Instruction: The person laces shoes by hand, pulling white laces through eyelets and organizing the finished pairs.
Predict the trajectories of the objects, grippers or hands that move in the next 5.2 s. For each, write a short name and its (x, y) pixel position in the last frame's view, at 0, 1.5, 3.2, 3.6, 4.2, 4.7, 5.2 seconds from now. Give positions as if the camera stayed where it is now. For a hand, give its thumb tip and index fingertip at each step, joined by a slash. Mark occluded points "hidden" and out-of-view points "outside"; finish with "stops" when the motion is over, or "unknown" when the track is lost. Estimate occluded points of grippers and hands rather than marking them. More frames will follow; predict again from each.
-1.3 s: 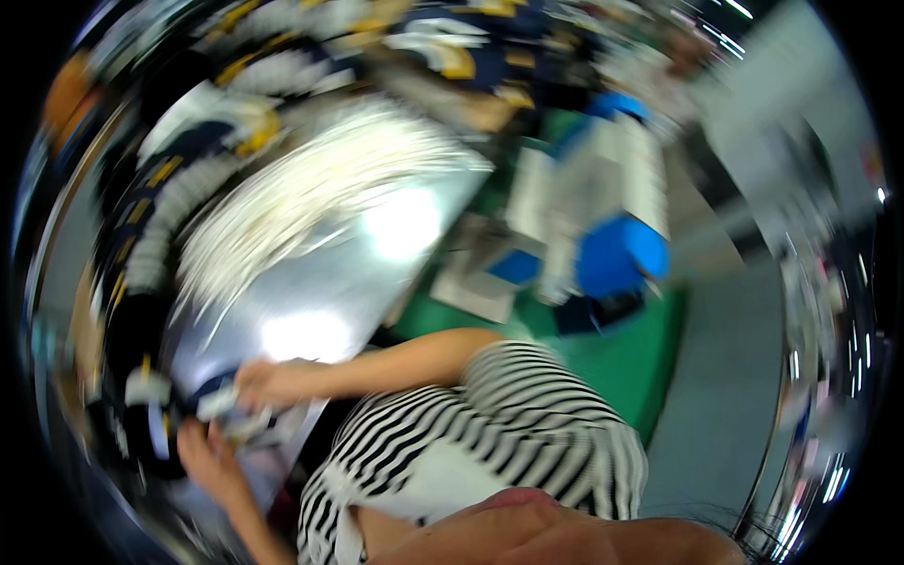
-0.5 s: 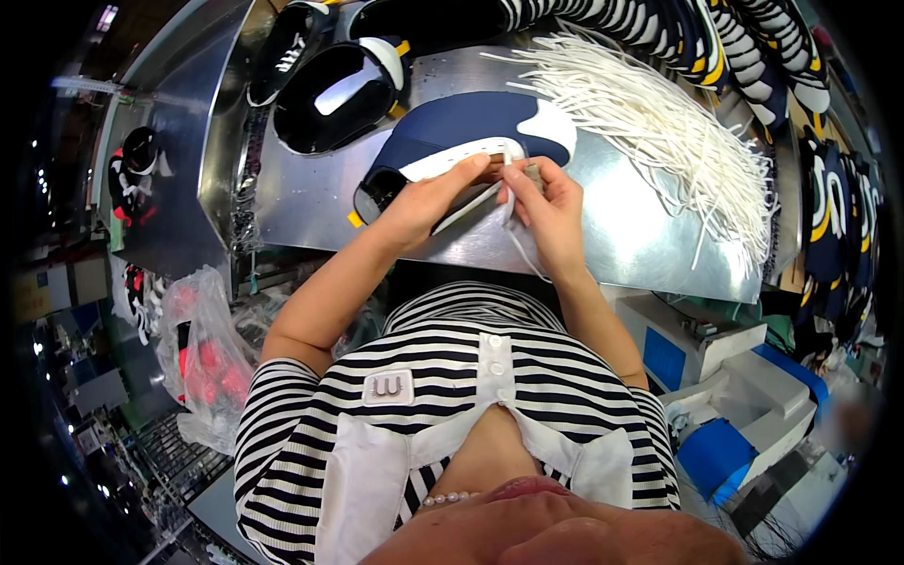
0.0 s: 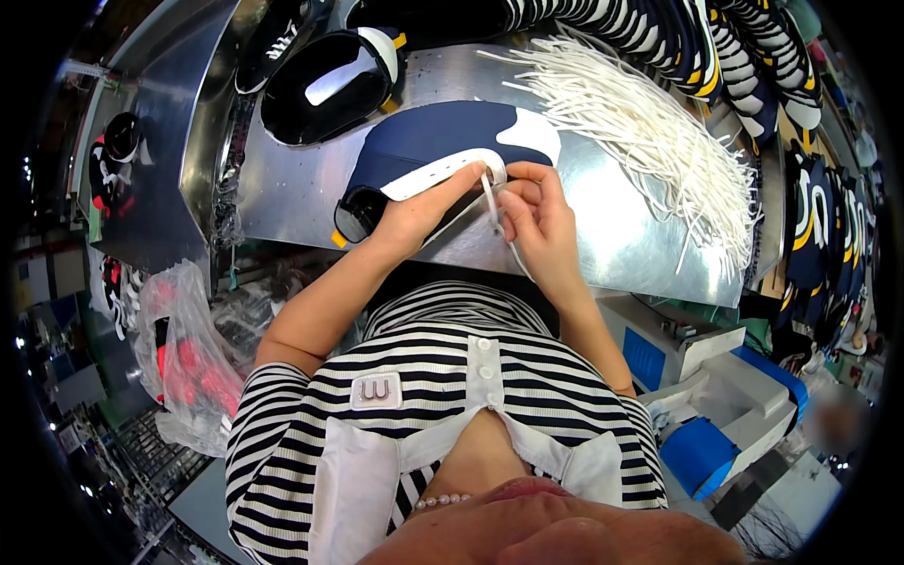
navy and white shoe upper: (445, 158) (415, 137) (477, 160) (478, 159) (469, 165) (460, 140) (454, 153)
white shoelace: (496, 215) (489, 201) (511, 173) (511, 174) (507, 168) (484, 226) (486, 225)
small lacing awl: (511, 188) (536, 177) (544, 205) (539, 212) (563, 183) (582, 158) (569, 166)
left hand: (475, 169)/(480, 164) (447, 179)/(444, 163) (497, 172)/(482, 164) (499, 171)/(482, 166) (476, 200)/(491, 184) (465, 184)/(482, 152) (483, 176)/(481, 180)
right hand: (505, 190)/(500, 184) (505, 169)/(507, 167) (522, 191)/(528, 189) (519, 199)/(520, 199) (512, 203)/(519, 192) (545, 163)/(570, 151) (526, 167)/(558, 156)

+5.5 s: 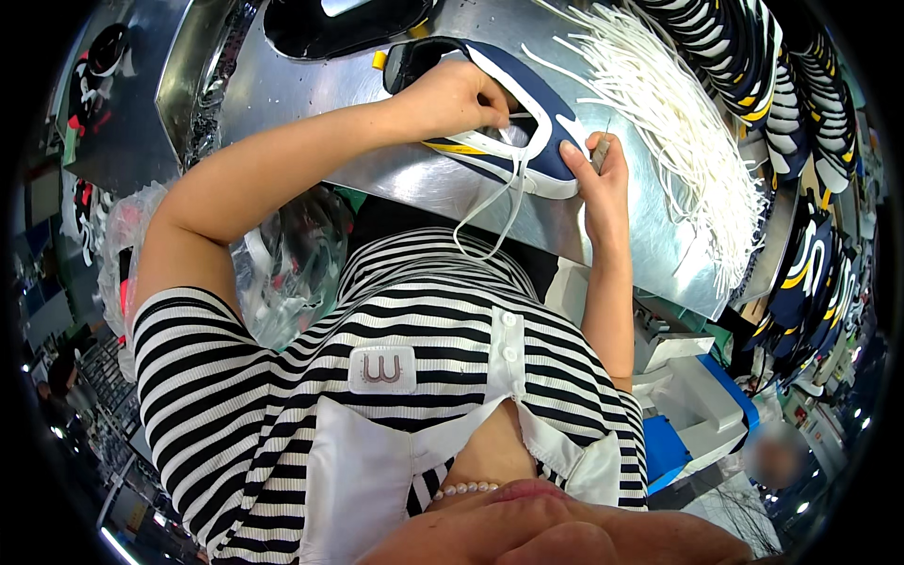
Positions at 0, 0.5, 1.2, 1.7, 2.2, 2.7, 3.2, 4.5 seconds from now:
navy and white shoe upper: (494, 116) (503, 121) (556, 133) (508, 121) (507, 115) (508, 115) (507, 114) (510, 128)
white shoelace: (506, 191) (433, 73) (585, 166) (539, 153) (537, 172) (542, 184) (540, 176) (533, 183)
small lacing awl: (599, 153) (620, 166) (650, 196) (581, 147) (572, 155) (565, 159) (588, 124) (532, 187)
left hand: (498, 121)/(500, 116) outside (569, 130)/(574, 120) (542, 99)/(514, 136) (538, 138)/(528, 134) (534, 146)/(529, 141) (524, 127)/(511, 140) (502, 162)/(501, 139)
right hand: (564, 144)/(587, 147) (587, 158)/(604, 158) (624, 170)/(622, 166) (550, 134)/(561, 117) (548, 156)/(563, 134) (559, 161)/(564, 143) (581, 134)/(581, 127) (534, 192)/(539, 186)

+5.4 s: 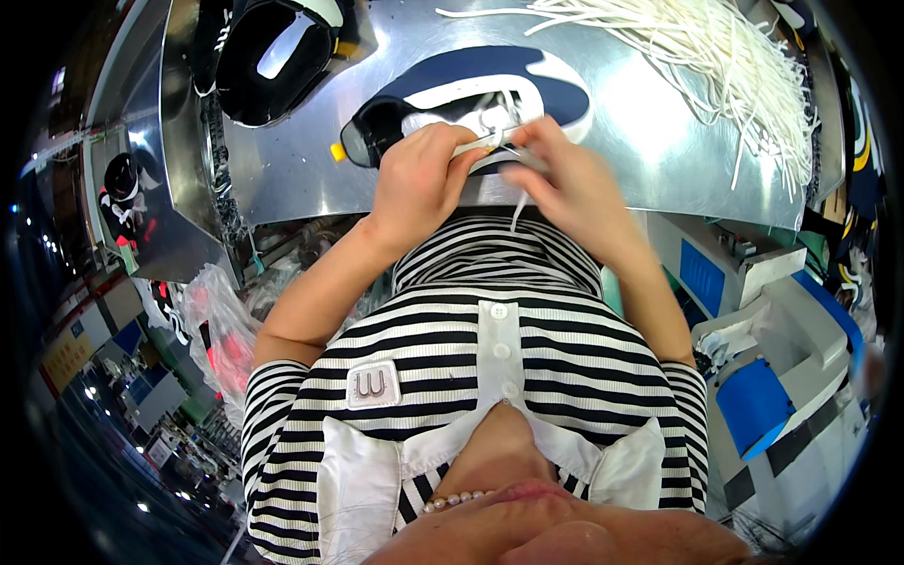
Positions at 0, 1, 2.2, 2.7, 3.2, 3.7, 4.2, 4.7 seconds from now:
navy and white shoe upper: (466, 106) (448, 124) (449, 130) (485, 125) (475, 95) (487, 86) (471, 72) (470, 78)
white shoelace: (506, 138) (501, 139) (497, 164) (516, 158) (516, 105) (535, 122) (530, 92) (530, 73)
small lacing awl: (525, 158) (513, 92) (498, 126) (536, 121) (566, 74) (555, 143) (577, 108) (577, 80)
left hand: (476, 153)/(473, 141) (475, 145)/(445, 90) (463, 134)/(459, 104) (490, 126)/(493, 93) (463, 104)/(475, 70) (513, 128)/(510, 100) (497, 104)/(491, 85) (495, 115)/(490, 85)
right hand: (516, 154)/(526, 142) (484, 107)/(483, 97) (497, 130)/(507, 114) (538, 139)/(544, 119) (563, 88)/(565, 71) (527, 151)/(544, 148) (538, 122)/(533, 113) (538, 81)/(535, 73)

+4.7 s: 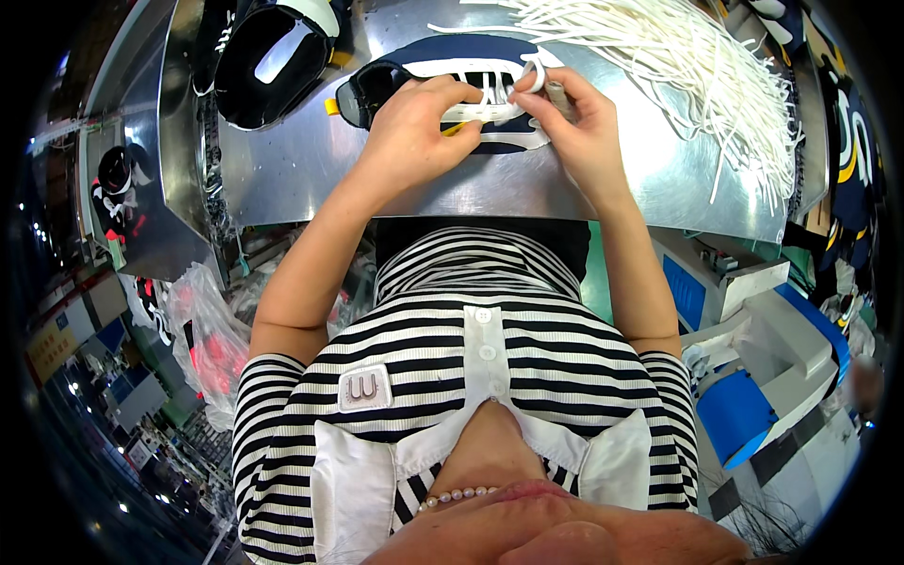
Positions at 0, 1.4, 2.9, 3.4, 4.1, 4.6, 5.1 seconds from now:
navy and white shoe upper: (455, 92) (451, 96) (430, 117) (435, 115) stops
white shoelace: (511, 89) (493, 135) (472, 119) (473, 128) (469, 115) (469, 128) (475, 115)
small lacing awl: (557, 96) (624, 135) (495, 77) (516, 111) (546, 75) (537, 76) (541, 131)
left hand: (477, 128)/(474, 99) (471, 152)/(470, 143) (453, 98)/(437, 78) (458, 114)/(436, 80) (448, 103)/(432, 70) (451, 134)/(444, 80) (459, 119)/(450, 79)
right hand: (519, 96)/(516, 88) (568, 145)/(576, 125) (462, 83)/(460, 69) (489, 111)/(497, 103) (519, 81)/(524, 70) (517, 81)/(516, 64) (508, 124)/(481, 83)

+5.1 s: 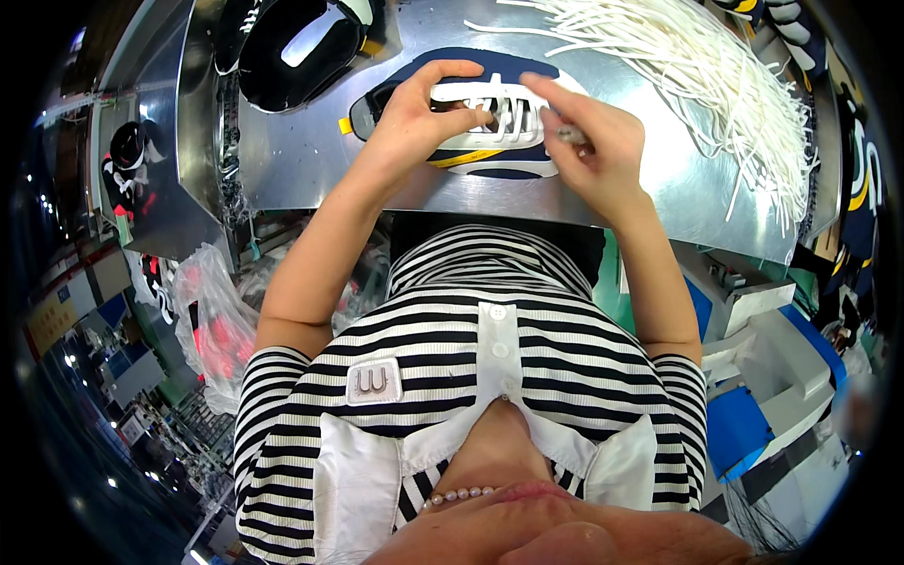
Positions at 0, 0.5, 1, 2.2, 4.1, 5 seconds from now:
navy and white shoe upper: (469, 113) (484, 102) (469, 90) (469, 91) outside (204, 1)
navy and white shoe upper: (304, 49) (304, 49) (304, 49) (304, 49) (304, 49) (438, 90)
white shoelace: (504, 116) (510, 114) (500, 109) (507, 107) outside hidden
small lacing awl: (571, 137) (539, 145) (565, 165) hidden (513, 53) (617, 120)
left hand: (489, 119)/(481, 78) (485, 88)/(488, 64) (454, 138)/(448, 91) (485, 147)/(486, 121) outside (298, 96)/(333, 81)
right hand: (537, 128)/(515, 85) (509, 140)/(495, 122) (537, 163)/(533, 155) (505, 137)/(515, 140) (503, 58)/(510, 51) (594, 116)/(595, 112)

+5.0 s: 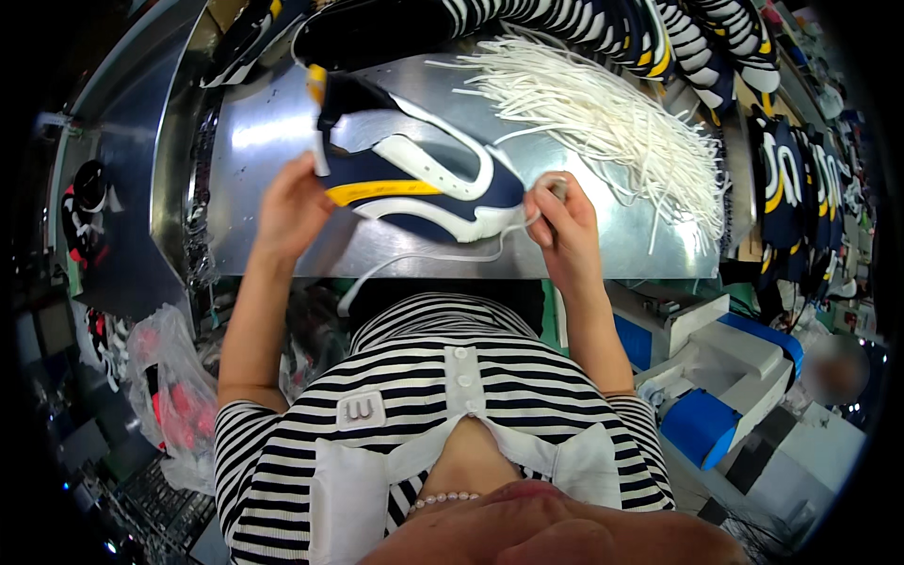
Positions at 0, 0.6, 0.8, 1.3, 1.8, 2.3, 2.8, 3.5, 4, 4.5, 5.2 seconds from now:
navy and white shoe upper: (417, 169) (387, 180) (394, 171) (411, 158) (411, 172) (400, 209) (405, 168) (402, 124) (403, 173) (412, 173) (401, 173)
white shoelace: (501, 237) (443, 198) (448, 202) (454, 207) (444, 214) (431, 247) (425, 227) (449, 176) (480, 185) (476, 178) (463, 182)
small lacing awl: (557, 191) (469, 158) (472, 163) (477, 174) (463, 187) (496, 167) (526, 150) (468, 234) (506, 171) (510, 136) hidden
left hand: (300, 160)/(331, 152) (406, 168)/(394, 186) (428, 143)/(441, 170) (436, 166)/(453, 170) (435, 180)/(442, 179) (441, 206)/(449, 182) (413, 156)/(416, 179) (396, 155)/(395, 133) (410, 194)/(411, 176) (424, 174)/(426, 166) (450, 181)/(421, 183)
right hand: (539, 190)/(540, 186) (444, 160)/(451, 148) (447, 162)/(459, 148) (449, 173)/(471, 158) (457, 197)/(467, 193) (458, 181)/(457, 180) (479, 163)/(489, 145) (445, 247)/(452, 254) (477, 175)/(470, 169) (482, 143)/(467, 134) (481, 162)/(485, 158)

